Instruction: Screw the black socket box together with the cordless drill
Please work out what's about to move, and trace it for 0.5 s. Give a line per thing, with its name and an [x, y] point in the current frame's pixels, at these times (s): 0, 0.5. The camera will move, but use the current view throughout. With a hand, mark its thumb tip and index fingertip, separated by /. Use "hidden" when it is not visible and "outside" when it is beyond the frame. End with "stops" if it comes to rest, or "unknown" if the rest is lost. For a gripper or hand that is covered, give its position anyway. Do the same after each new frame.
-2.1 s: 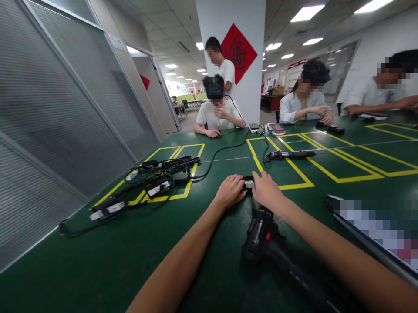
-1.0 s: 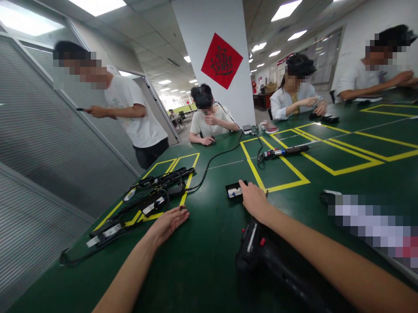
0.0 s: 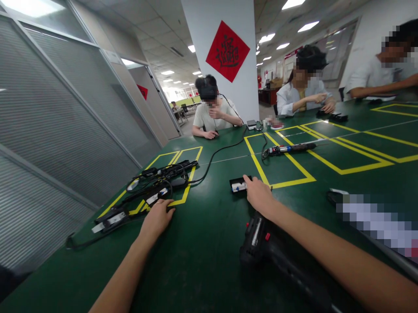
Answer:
left hand: [175, 208]/[176, 202] [226, 195]/[227, 184]

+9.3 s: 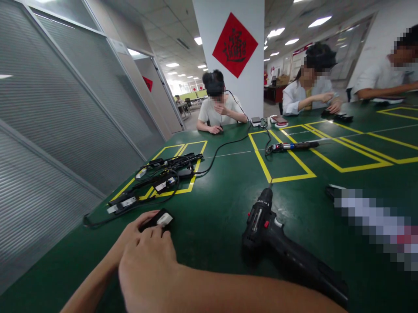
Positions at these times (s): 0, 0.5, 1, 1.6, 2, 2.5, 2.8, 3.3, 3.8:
black socket box: [157, 223] [212, 193] [228, 182] [232, 180] [233, 180] [238, 181] stops
black cordless drill: [273, 235] [273, 235] [273, 235] [266, 216] [293, 204] [298, 202] [294, 205] [295, 205] [293, 210]
left hand: [159, 225]/[162, 212] [212, 195]/[214, 185] [231, 186]/[230, 176] [235, 184]/[233, 173] [235, 184]/[234, 175] [240, 184]/[239, 175] stops
right hand: [127, 264]/[140, 240] outside/[162, 299] [274, 248]/[266, 252] [275, 228]/[270, 189] [269, 207]/[265, 198] [285, 211]/[278, 214] [286, 211]/[275, 219] [288, 213]/[278, 220] [277, 216]/[273, 224]

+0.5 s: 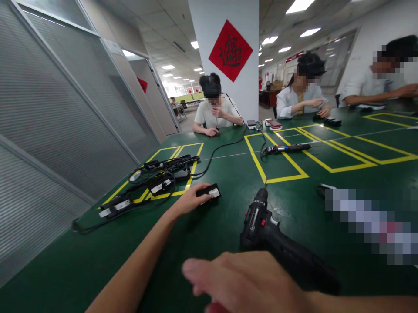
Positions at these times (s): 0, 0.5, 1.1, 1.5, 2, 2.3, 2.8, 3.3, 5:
black socket box: [209, 194] [226, 183] [229, 180] [230, 180] [235, 181] stops
black cordless drill: [270, 233] [270, 233] [263, 214] [287, 202] [292, 200] [289, 202] [290, 203] [288, 208] hidden
left hand: [210, 196]/[211, 186] [228, 186]/[227, 177] [232, 184]/[230, 174] [233, 184]/[231, 175] [237, 184]/[236, 175] [236, 184]/[235, 176] [235, 185]/[234, 176] [237, 186]/[234, 176] [236, 188]/[235, 176]
right hand: outside/[170, 283] [270, 241]/[263, 245] [271, 225]/[266, 187] [265, 205]/[261, 197] [281, 208]/[274, 211] [281, 208]/[271, 216] [283, 210]/[274, 217] [273, 213]/[270, 221] unknown

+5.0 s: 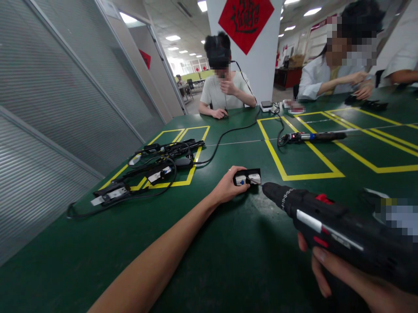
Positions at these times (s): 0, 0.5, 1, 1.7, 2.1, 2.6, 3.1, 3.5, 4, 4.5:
left hand: [248, 186]/[247, 170] [248, 186]/[247, 170] [248, 186]/[247, 170] [248, 187]/[247, 170] [248, 187]/[247, 170] [248, 186]/[252, 179] stops

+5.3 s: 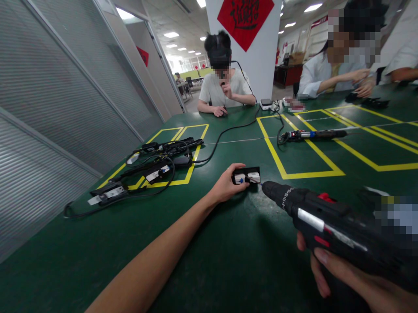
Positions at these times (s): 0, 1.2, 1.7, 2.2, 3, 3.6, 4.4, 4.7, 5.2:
black cordless drill: [335, 232] [339, 238] [337, 238] [341, 239] [340, 237] [340, 235] [340, 232] stops
right hand: [315, 249]/[311, 265] [316, 245]/[302, 251] [315, 245]/[303, 255] [316, 244]/[303, 252] [312, 241]/[300, 250] [311, 239]/[302, 253] [319, 240]/[309, 255] [321, 242]/[310, 251] [320, 245]/[310, 264]

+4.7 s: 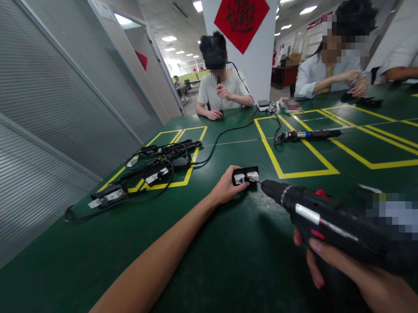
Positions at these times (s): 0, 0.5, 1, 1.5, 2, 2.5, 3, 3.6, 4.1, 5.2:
right hand: [314, 236]/[304, 246] [313, 239]/[305, 258] [312, 239]/[305, 261] [312, 242]/[308, 268] [311, 234]/[301, 244] [315, 247]/[304, 262] unknown

